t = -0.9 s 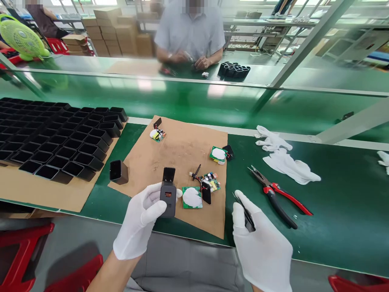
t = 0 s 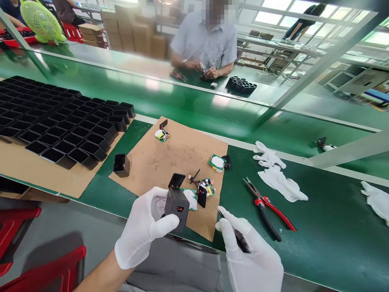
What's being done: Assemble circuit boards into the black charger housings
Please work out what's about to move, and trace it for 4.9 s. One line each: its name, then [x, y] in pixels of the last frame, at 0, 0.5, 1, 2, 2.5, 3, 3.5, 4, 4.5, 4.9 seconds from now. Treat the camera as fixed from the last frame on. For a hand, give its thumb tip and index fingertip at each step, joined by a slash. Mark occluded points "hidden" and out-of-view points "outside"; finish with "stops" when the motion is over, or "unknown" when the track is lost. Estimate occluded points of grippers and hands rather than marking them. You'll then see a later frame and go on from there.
black charger housing: [177, 211] [175, 208] [174, 209] [175, 217] [174, 219] [174, 216] [171, 213] [175, 217] stops
circuit board with black plug cover: [176, 182] [172, 181] [171, 184] [172, 191] [173, 192] [172, 191] [172, 188] [174, 191] stops
black tweezers: [238, 234] [210, 240] [208, 242] [207, 250] [207, 248] [200, 241] [212, 245] [208, 245] [207, 245] [202, 242]
left hand: [184, 215]/[181, 200] [178, 218]/[172, 199] [178, 217]/[168, 201] [176, 224]/[168, 209] [175, 224]/[167, 209] [174, 223]/[165, 207] [174, 215]/[166, 202] [178, 223]/[169, 207] stops
right hand: [222, 219]/[218, 211] [197, 226]/[193, 221] [195, 224]/[189, 205] [199, 233]/[193, 241] [200, 233]/[196, 243] [194, 226]/[185, 221] [207, 233]/[202, 251] [200, 229]/[195, 237] [199, 230]/[196, 238] [194, 228]/[187, 213]

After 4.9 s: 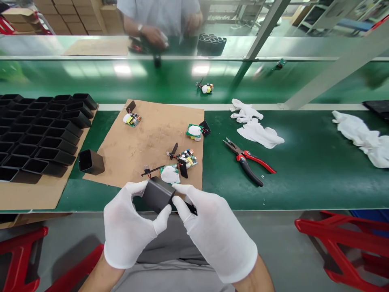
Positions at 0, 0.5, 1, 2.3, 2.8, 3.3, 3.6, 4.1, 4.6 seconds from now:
black charger housing: [158, 195] [154, 191] [151, 186] [127, 161] [116, 163] [122, 165] [124, 165] [126, 169] hidden
circuit board with black plug cover: [153, 171] [149, 169] [146, 165] [125, 155] [114, 152] [123, 161] [125, 161] [123, 150] hidden
black tweezers: [191, 208] [185, 206] [181, 203] [216, 170] stops
left hand: [160, 199]/[148, 186] [157, 196]/[142, 184] [155, 193]/[142, 179] [112, 178]/[116, 171] [90, 175]/[95, 170] [93, 174]/[97, 170] [94, 174]/[100, 171] [95, 174]/[100, 171] [100, 175]/[104, 173]
right hand: [179, 198]/[171, 187] [174, 194]/[166, 193] [172, 191]/[163, 187] [135, 167]/[128, 156] [125, 166]/[119, 155] [127, 169]/[127, 152] [129, 170]/[127, 152] [129, 173]/[125, 159] unknown

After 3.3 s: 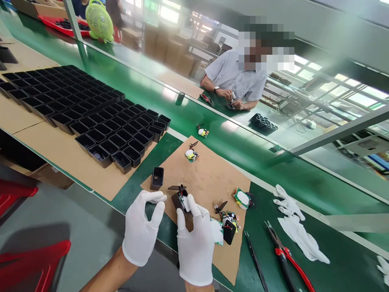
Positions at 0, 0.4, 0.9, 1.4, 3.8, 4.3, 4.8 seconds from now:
black charger housing: [181, 203] [183, 203] [185, 210] hidden outside [217, 243] [235, 230]
circuit board with black plug cover: [184, 200] [185, 201] [190, 190] hidden [224, 271] [229, 235] [292, 229]
red and black pliers: [284, 254] [284, 254] [284, 254] [284, 254] hidden hidden [326, 267]
left hand: [160, 199]/[162, 196] [161, 200]/[163, 197] [161, 200]/[163, 198] [164, 203]/[164, 200] outside/[207, 263] [207, 238]/[211, 230] [234, 223]/[226, 219]

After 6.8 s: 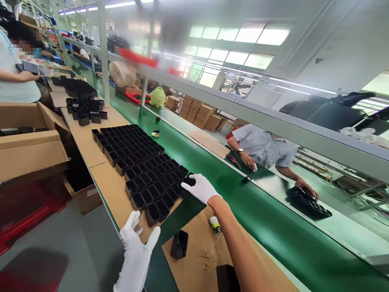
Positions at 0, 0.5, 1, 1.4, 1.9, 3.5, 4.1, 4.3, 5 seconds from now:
circuit board with black plug cover: [248, 282] [248, 282] [248, 282] [248, 282] [248, 282] [248, 282] [248, 282] [248, 282] [250, 290]
black charger housing: [179, 244] [179, 244] [179, 244] [179, 244] [179, 244] [178, 275] [165, 225] [166, 228] [166, 228]
bunch of black charger housings: [176, 193] [170, 199] [177, 213] [180, 215] [216, 234] outside [191, 268] [196, 273] [196, 273]
black charger housing: hidden hidden hidden hidden [177, 218] [180, 241] stops
black charger housing: hidden hidden hidden hidden hidden outside [167, 278] [164, 275] outside
left hand: [143, 217]/[132, 209] [162, 222]/[148, 210] [162, 232]/[154, 213] [172, 236]/[165, 201] [176, 232]/[182, 204] [177, 275]/[177, 263] [166, 227]/[163, 214] [161, 266]/[159, 239] outside
right hand: [184, 183]/[189, 178] [182, 187]/[187, 181] [189, 199]/[197, 195] [189, 206]/[204, 202] [214, 237]/[233, 232] outside [178, 271]/[205, 256] [200, 280]/[219, 271] outside/[253, 286]

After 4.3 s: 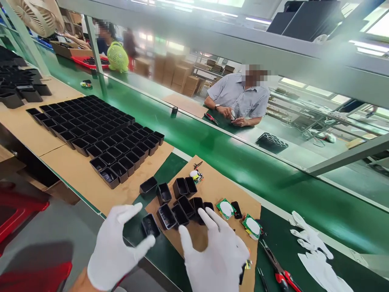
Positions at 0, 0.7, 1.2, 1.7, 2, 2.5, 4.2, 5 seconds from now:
circuit board with black plug cover: [226, 208] [227, 212] [234, 217] [233, 220] [222, 214] [230, 216] outside outside
black charger housing: [151, 226] [209, 289] [208, 277] [205, 276] [208, 281] [210, 283] [211, 280] outside
left hand: [147, 220]/[141, 199] outside/[213, 263] [201, 287]/[212, 253] [197, 290]/[210, 253] outside/[213, 257] outside/[215, 260] [217, 291]/[204, 259] outside
right hand: [183, 220]/[201, 208] [229, 220]/[231, 210] [239, 228]/[233, 207] [232, 225]/[242, 224] [219, 220]/[226, 212] [226, 215]/[231, 222] outside outside

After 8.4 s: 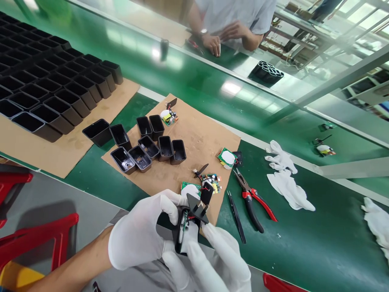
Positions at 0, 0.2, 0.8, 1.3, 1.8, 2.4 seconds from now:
circuit board with black plug cover: [189, 229] [189, 228] [191, 217] [191, 214] [191, 224] [216, 181]
black charger housing: [177, 230] [174, 226] [176, 217] [177, 214] [176, 222] [215, 213]
left hand: [178, 240]/[168, 226] [178, 238]/[169, 228] [188, 227]/[171, 216] [191, 231]/[174, 207] [186, 230]/[175, 212] [191, 226]/[186, 186]
right hand: [181, 241]/[185, 243] [182, 236]/[178, 247] [184, 231]/[178, 229] [184, 227]/[207, 222] [178, 237]/[206, 219] [215, 220]/[217, 197]

